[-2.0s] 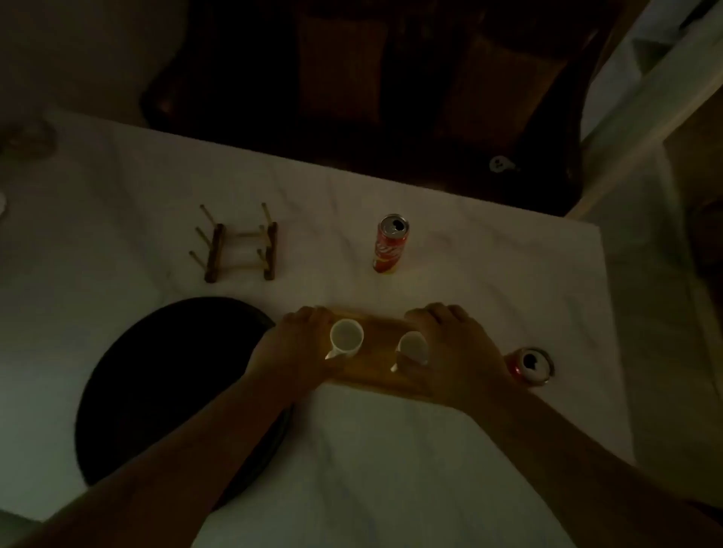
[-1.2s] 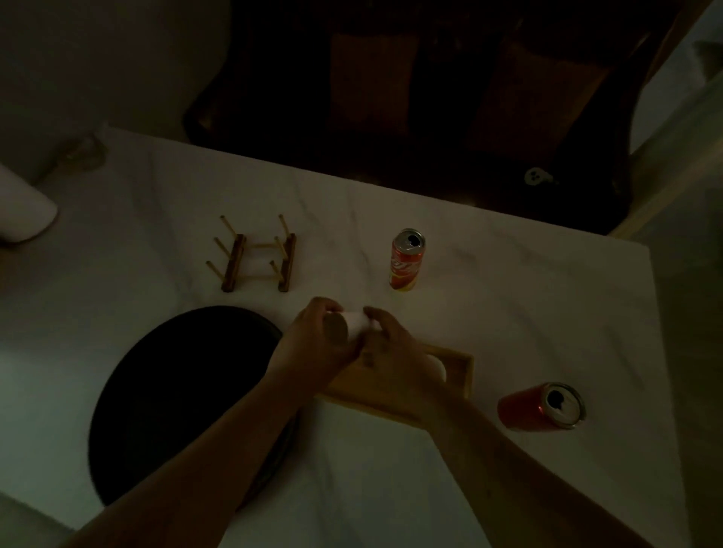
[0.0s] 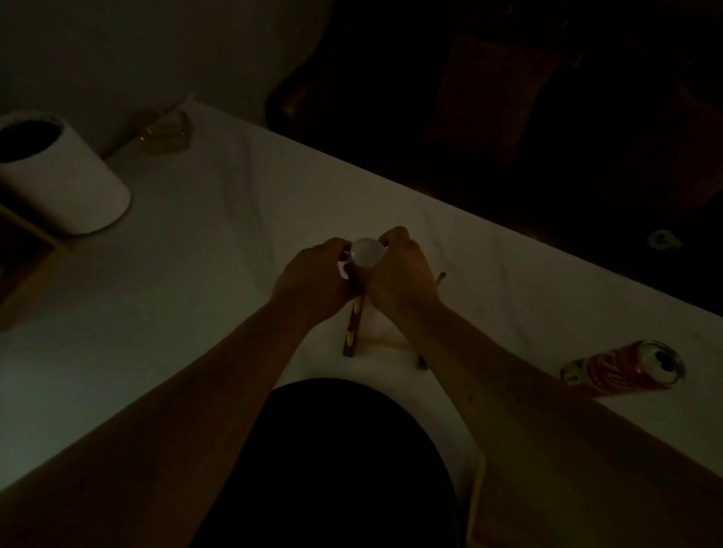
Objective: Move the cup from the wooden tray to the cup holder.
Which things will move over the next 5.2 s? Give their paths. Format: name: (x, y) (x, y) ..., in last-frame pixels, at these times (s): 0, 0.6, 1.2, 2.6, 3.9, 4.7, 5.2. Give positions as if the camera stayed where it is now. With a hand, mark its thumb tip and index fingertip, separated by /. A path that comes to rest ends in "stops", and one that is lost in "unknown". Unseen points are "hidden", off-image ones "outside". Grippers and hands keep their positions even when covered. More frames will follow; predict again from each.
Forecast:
small white cup: (365, 255) (367, 266) (367, 282) (358, 282) stops
small white cup: hidden hidden hidden outside (447, 272) (444, 281) (443, 292)
left hand: (364, 279)/(352, 250) (366, 287)/(358, 266) (375, 303)/(354, 258) outside/(671, 524) (445, 290)/(431, 260) (440, 299)/(429, 271) (441, 330)/(427, 285)
right hand: (348, 262)/(380, 243) (347, 269)/(384, 257) (410, 307)/(411, 291) outside (436, 283)/(460, 268) (433, 295)/(457, 272) (450, 301)/(478, 272)

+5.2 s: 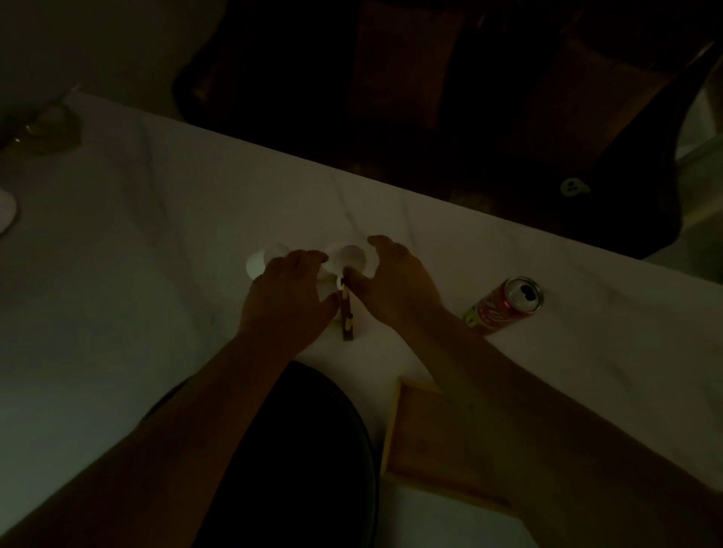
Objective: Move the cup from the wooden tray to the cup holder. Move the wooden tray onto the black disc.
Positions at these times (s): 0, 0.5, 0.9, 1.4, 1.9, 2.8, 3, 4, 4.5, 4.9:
rectangular wooden tray: (446, 446) (446, 446) (468, 442) (463, 437) (463, 436) (434, 424) (390, 430) (261, 463) stops
left hand: (338, 296)/(322, 256) (384, 398)/(363, 354) (416, 453)/(391, 412) (424, 451)/(397, 418) (407, 435)/(389, 425) (349, 413)/(342, 404) (296, 430)/(295, 415) (113, 489)/(125, 465) (111, 501)/(130, 482) (117, 499)/(129, 477)
right hand: (342, 269)/(372, 238) (454, 426)/(476, 369) (529, 497)/(554, 448) (533, 501)/(571, 449) (533, 492)/(573, 443) (551, 464)/(566, 429) (504, 456)/(504, 435) (342, 473)/(345, 456) (339, 480)/(334, 469) (337, 486)/(330, 473)

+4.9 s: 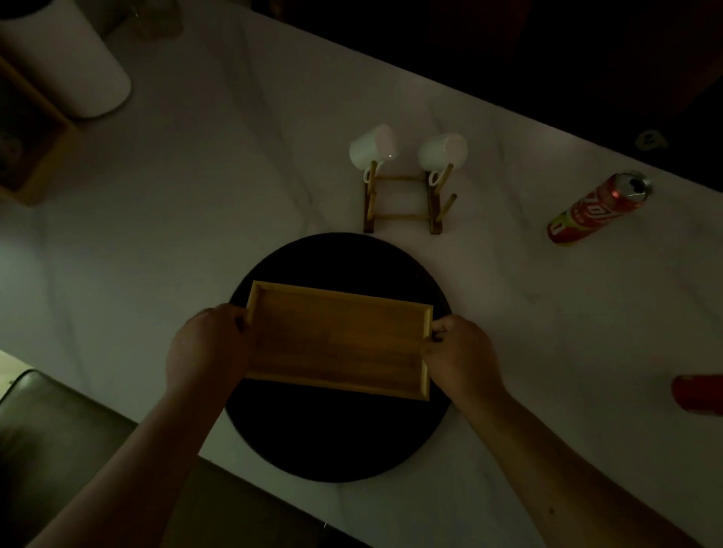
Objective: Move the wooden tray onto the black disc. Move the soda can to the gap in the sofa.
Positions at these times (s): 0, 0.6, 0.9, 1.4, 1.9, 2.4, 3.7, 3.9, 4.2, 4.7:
rectangular wooden tray: (338, 340) (358, 338) stops
red and yellow soda can: (599, 208) (599, 208) (599, 208) (599, 208) (599, 208) (602, 210) (266, 317) (146, 356) (18, 437) (14, 528)
red soda can: (699, 394) (699, 394) (699, 394) (699, 394) (676, 392) (653, 390) (359, 315) (280, 333) (192, 372) (172, 450)
left hand: (242, 326)/(247, 315) (411, 329)/(392, 276) (506, 336)/(477, 271) (586, 311)/(558, 240) (618, 248)/(593, 168) (634, 232)/(622, 174) (305, 349)/(248, 275) (171, 386)/(102, 320) (34, 460)/outside outside
right hand: (429, 343)/(424, 332) (490, 342)/(518, 300) (537, 355)/(574, 309) (620, 361)/(661, 314) outside outside (338, 359)/(348, 266) (212, 397)/(215, 306) (94, 459)/(69, 387) (88, 539)/(58, 483)

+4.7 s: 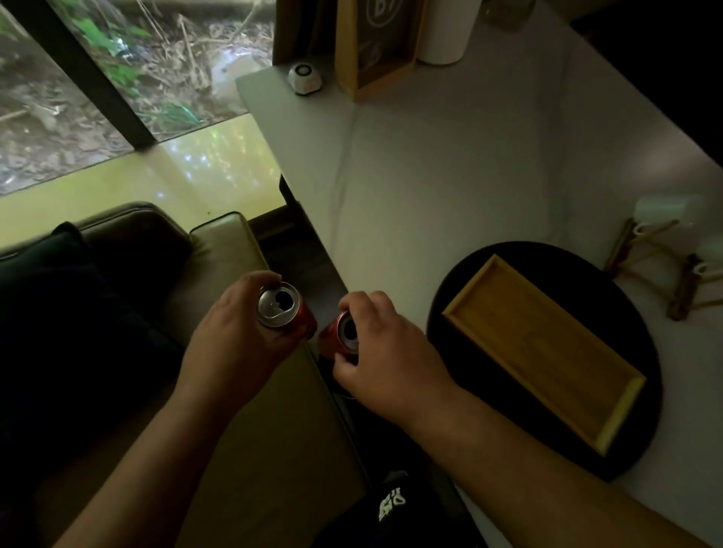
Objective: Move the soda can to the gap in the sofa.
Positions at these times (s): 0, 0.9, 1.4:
red and yellow soda can: (286, 311) (308, 344) hidden
red soda can: (341, 336) (353, 370) hidden
left hand: (308, 333)/(279, 280) (325, 363)/(309, 320) (317, 389)/(305, 324)
right hand: (332, 353)/(342, 302) (345, 382)/(354, 342) (329, 403)/(343, 344)

